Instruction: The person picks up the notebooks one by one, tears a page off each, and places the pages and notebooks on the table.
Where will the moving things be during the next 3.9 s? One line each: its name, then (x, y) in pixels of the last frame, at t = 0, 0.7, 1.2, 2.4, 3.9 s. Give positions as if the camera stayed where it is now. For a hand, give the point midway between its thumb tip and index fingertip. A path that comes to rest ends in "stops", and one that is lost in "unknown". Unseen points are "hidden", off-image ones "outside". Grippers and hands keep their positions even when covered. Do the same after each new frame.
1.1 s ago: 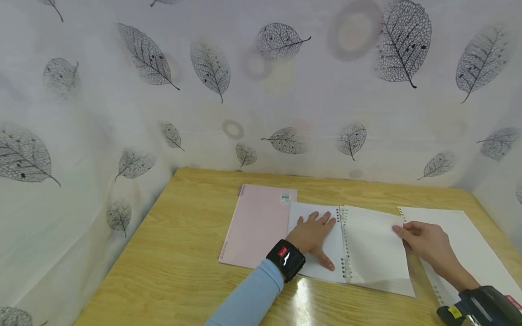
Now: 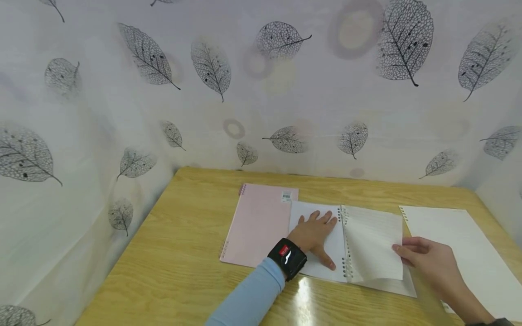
small lined notebook page: (375, 245) (383, 249) hidden (385, 258) hidden
right hand: (398, 246) (413, 251) unknown

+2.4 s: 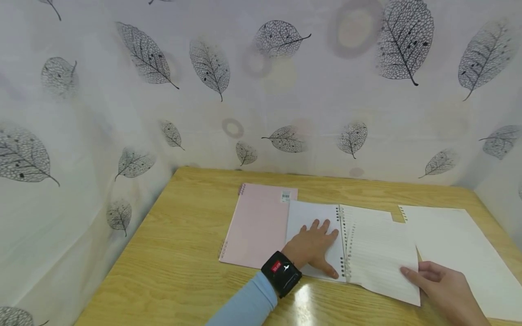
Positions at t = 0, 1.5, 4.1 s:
small lined notebook page: (385, 258) hidden (412, 263)

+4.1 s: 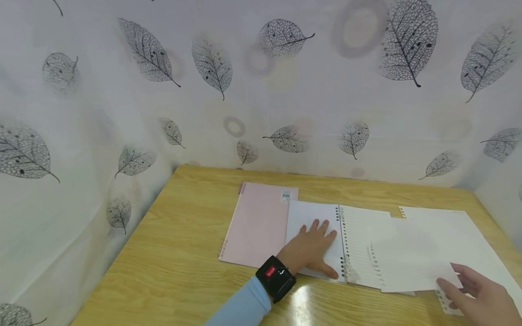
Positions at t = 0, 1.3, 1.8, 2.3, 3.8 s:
blue spiral notebook: (342, 244) (343, 243) (345, 242) (366, 246) hidden
small lined notebook page: (412, 264) hidden hidden (460, 269) (460, 269)
left hand: (337, 255) (300, 266) (307, 263) (359, 268) unknown

